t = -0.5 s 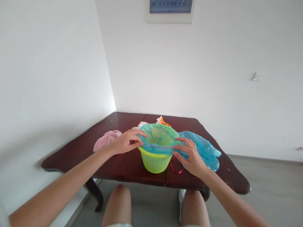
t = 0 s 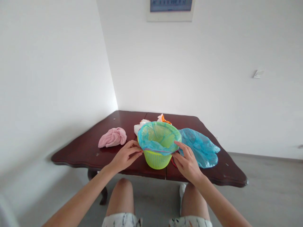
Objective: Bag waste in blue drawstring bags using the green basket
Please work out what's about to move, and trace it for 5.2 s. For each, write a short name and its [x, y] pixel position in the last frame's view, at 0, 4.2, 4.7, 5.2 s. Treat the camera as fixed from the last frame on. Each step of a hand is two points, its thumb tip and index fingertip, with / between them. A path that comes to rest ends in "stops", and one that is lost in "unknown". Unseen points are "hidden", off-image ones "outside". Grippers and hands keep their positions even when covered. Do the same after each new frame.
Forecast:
crumpled white plastic wrapper: [141, 126] [161, 126] [159, 132] [158, 139]
left hand: [140, 152]/[143, 152] [157, 119]/[164, 119] unknown

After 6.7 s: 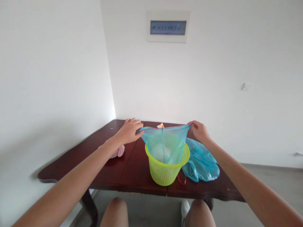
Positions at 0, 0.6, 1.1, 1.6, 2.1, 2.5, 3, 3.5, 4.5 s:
blue drawstring bag: [166, 143] [168, 141] [170, 144] [173, 144] [169, 155] [175, 165] [174, 166] [167, 175] [170, 166]
left hand: [144, 131]/[140, 132] [143, 111]/[146, 112] [134, 108]/[146, 116] [124, 135]/[138, 124] [162, 124]/[153, 103] [182, 150]/[183, 132] [177, 149]/[167, 158] [174, 143]/[169, 151] [170, 142]/[171, 153]
right hand: [191, 126]/[187, 126] [194, 116]/[191, 118] [215, 117]/[208, 123] [221, 130]/[218, 116] [180, 134]/[195, 112] [173, 139]/[181, 119] [189, 136]/[188, 132] [171, 151]/[170, 160] [174, 146]/[170, 147]

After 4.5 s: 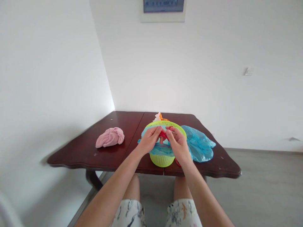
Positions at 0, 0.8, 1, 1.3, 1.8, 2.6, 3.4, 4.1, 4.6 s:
left hand: [163, 126]/[165, 137] [162, 125]/[167, 133] [161, 123]/[165, 131] [159, 123]/[162, 132] [159, 123]/[163, 132] [166, 130]/[163, 136] [168, 135]/[164, 140] [166, 127]/[162, 131] [170, 130]/[166, 135]
right hand: [166, 130]/[164, 131] [169, 132]/[170, 133] [164, 141]/[163, 143] [162, 146]/[156, 145] [161, 146]/[159, 137] [161, 148]/[161, 136] [162, 149]/[157, 143] [163, 150]/[157, 143] [169, 134]/[168, 133]

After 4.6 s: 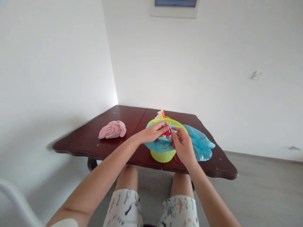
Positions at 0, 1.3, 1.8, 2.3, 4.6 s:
blue drawstring bag: [161, 143] [166, 143] [167, 132] [166, 135] [174, 116]
green plastic basket: [163, 149] [163, 149] [163, 149] [163, 149] [167, 141]
left hand: [173, 127]/[168, 131] [168, 136]/[164, 138] [141, 125]/[137, 128] [141, 134]/[141, 135] [145, 140]/[145, 144]
right hand: [171, 131]/[171, 130] [177, 129]/[179, 133] [197, 125]/[199, 127] [189, 122]/[182, 127] [179, 125]/[178, 122]

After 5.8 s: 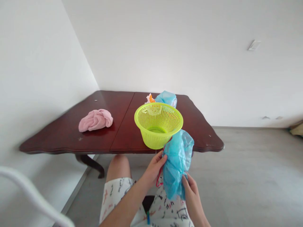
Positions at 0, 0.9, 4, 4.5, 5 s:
blue drawstring bag: [177, 163] [163, 188] [189, 95] [171, 109] [162, 115]
left hand: [167, 157]/[172, 154] [147, 171]/[143, 175] outside/[149, 1] [150, 49]/[145, 55] [138, 89]/[137, 95]
right hand: [181, 177]/[180, 174] [183, 169]/[178, 166] unknown

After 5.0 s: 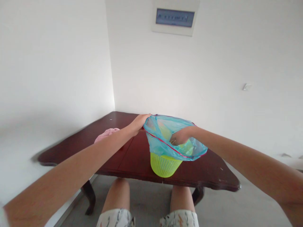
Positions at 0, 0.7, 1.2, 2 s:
left hand: [156, 115]/[153, 120] [155, 122]/[151, 126] [156, 138]/[153, 139] [156, 145]/[157, 137]
right hand: [166, 140]/[168, 139] [186, 143]/[183, 134] [181, 134]/[182, 142] [181, 161]/[180, 162]

